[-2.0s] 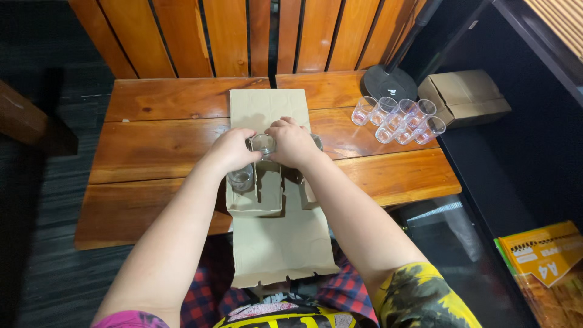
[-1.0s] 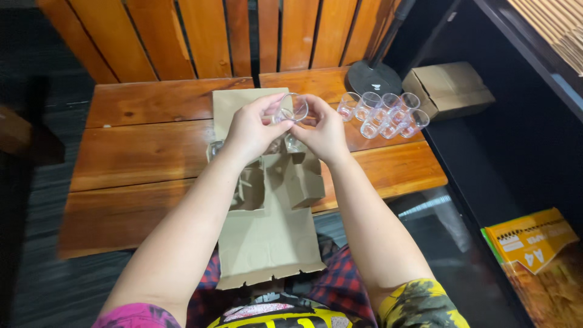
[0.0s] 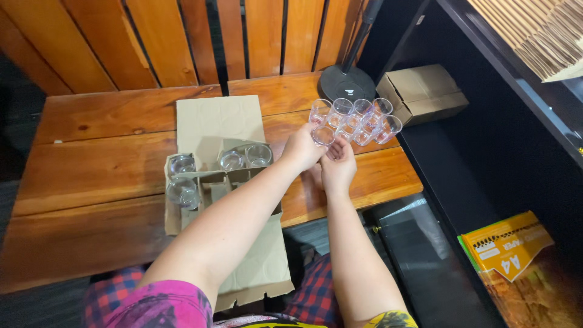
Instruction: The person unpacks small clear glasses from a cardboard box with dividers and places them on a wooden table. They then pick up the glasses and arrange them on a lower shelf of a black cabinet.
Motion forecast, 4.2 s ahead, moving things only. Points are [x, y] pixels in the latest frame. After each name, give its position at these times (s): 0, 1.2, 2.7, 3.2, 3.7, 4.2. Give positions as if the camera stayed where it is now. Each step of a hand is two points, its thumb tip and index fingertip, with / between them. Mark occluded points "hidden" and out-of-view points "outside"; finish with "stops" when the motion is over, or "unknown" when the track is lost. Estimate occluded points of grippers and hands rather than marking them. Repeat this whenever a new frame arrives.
small clear glass: [258, 156] [258, 156] [256, 156] [259, 148] [316, 154] [384, 157]
left hand: [324, 148]/[318, 128] [326, 142]/[313, 135] [249, 169]/[250, 151] [255, 163]/[253, 139] [315, 169]/[314, 140] [378, 164]/[371, 150]
right hand: [321, 146]/[334, 134] [327, 141]/[331, 145] [266, 171]/[264, 148] [263, 167]/[267, 135] [309, 175]/[325, 142] [375, 165]/[396, 151]

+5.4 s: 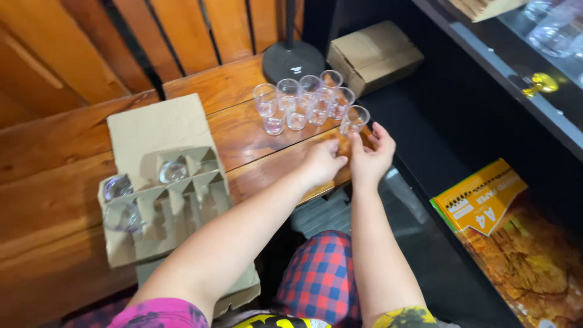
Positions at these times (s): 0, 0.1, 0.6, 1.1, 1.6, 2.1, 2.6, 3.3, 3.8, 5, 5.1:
small clear glass: [123, 217] [123, 217] [123, 217] [125, 217] [129, 216] [123, 214] [208, 171] [320, 126] [332, 125] stops
left hand: [347, 159]/[340, 143] [343, 164]/[337, 144] [242, 205]/[240, 197] [103, 241]/[96, 217] [115, 241]/[105, 212] [101, 238]/[96, 211] [193, 199]/[182, 166] [311, 140]/[314, 131] [325, 134]/[327, 128] [330, 157]/[326, 141] [316, 164]/[311, 143]
right hand: [354, 134]/[376, 124] [350, 135]/[366, 127] [230, 163]/[230, 157] [130, 236]/[129, 205] [121, 239]/[130, 209] [115, 239]/[118, 204] [195, 193]/[209, 155] [306, 138]/[328, 121] [318, 132]/[340, 119] [336, 137]/[351, 133] [322, 140]/[336, 137]

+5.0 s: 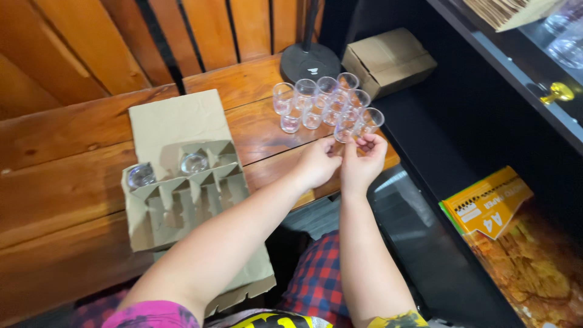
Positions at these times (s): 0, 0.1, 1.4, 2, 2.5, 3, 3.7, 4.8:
small clear glass: [193, 163] [193, 163] [183, 164] [182, 151] [213, 139] [270, 137] [320, 133] [321, 132]
left hand: [345, 159]/[341, 143] [332, 164]/[326, 144] [174, 174]/[180, 165] [165, 171]/[169, 164] [197, 151]/[205, 152] [279, 149]/[263, 128] [319, 144]/[310, 125] [301, 169]/[293, 158]
right hand: [351, 139]/[366, 136] [339, 142]/[352, 139] [178, 177]/[199, 159] [169, 166]/[189, 145] [205, 154]/[222, 126] [269, 155]/[286, 130] [321, 146]/[332, 134] [306, 157]/[315, 150]

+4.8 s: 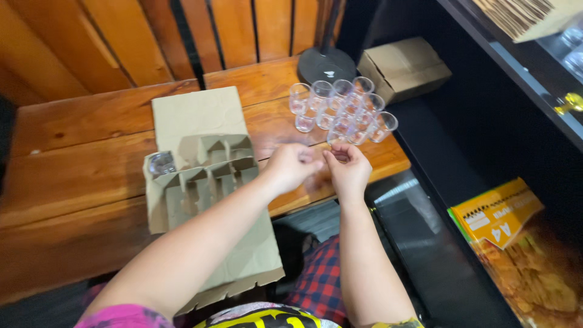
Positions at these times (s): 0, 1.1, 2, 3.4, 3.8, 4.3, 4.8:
small clear glass: [161, 163] [158, 161] [153, 154] [296, 140] [316, 133] stops
cardboard box with dividers: [204, 186] [215, 180] [215, 180] [204, 185] stops
left hand: [322, 164]/[313, 154] [154, 175]/[155, 161] [143, 166]/[145, 160] [308, 153]/[297, 126] [316, 153]/[305, 132] stops
right hand: [326, 153]/[335, 147] [157, 174]/[168, 158] [142, 170]/[157, 149] [301, 154]/[309, 136] [315, 150]/[325, 138] [321, 148]/[329, 138] [323, 149]/[334, 144]

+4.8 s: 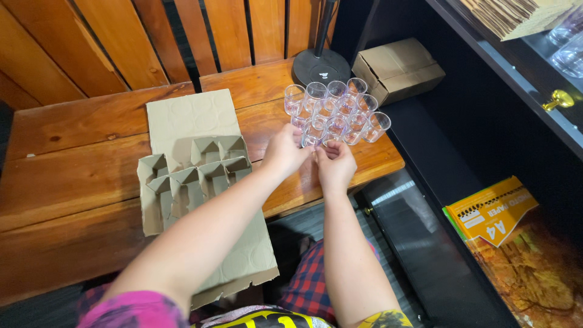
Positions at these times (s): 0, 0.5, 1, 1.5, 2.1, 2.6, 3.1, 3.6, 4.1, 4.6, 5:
cardboard box with dividers: [197, 185] [197, 185] [204, 185] [198, 184] [202, 179] [207, 179] [205, 178] [207, 177] [219, 191] stops
left hand: [312, 149]/[301, 134] [156, 266]/[149, 256] [166, 313]/[160, 289] [161, 279]/[130, 263] [161, 206]/[154, 197] [164, 193]/[157, 194] [162, 197]/[155, 196] [165, 191]/[138, 177] [140, 164]/[141, 169] [134, 142]/[156, 149] [139, 160]/[154, 173]
right hand: [318, 149]/[329, 144] [289, 231]/[291, 217] [301, 285]/[270, 259] [267, 245]/[268, 218] [239, 188]/[243, 179] [240, 182]/[244, 178] [233, 184]/[237, 177] [233, 183]/[255, 155] [254, 185]/[261, 161] [249, 185]/[256, 161] [257, 180]/[260, 161]

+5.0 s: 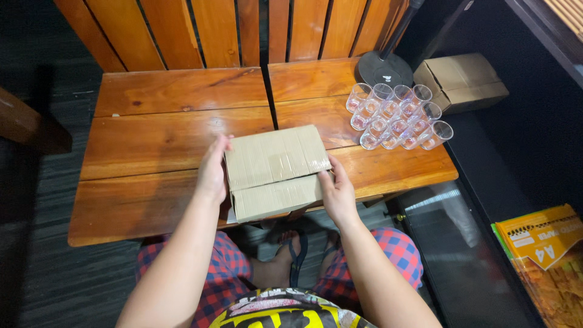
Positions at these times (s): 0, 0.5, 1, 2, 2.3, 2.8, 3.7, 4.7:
cardboard box with dividers: [277, 173] [278, 177] [279, 173] [282, 174] [296, 189] [398, 187] [487, 81] [484, 65]
left hand: [220, 135]/[229, 148] [238, 166]/[223, 148] [242, 183]/[235, 167] [259, 214]/[247, 198] [272, 232]/[259, 217] [350, 230]/[351, 201] [433, 101]/[445, 70] [446, 65]/[457, 46]
right hand: [321, 170]/[325, 152] [336, 203]/[339, 208] [274, 238]/[309, 204] [301, 222]/[316, 199] [318, 239]/[332, 218] [401, 246]/[444, 225] [475, 136]/[497, 123] [463, 103]/[474, 97]

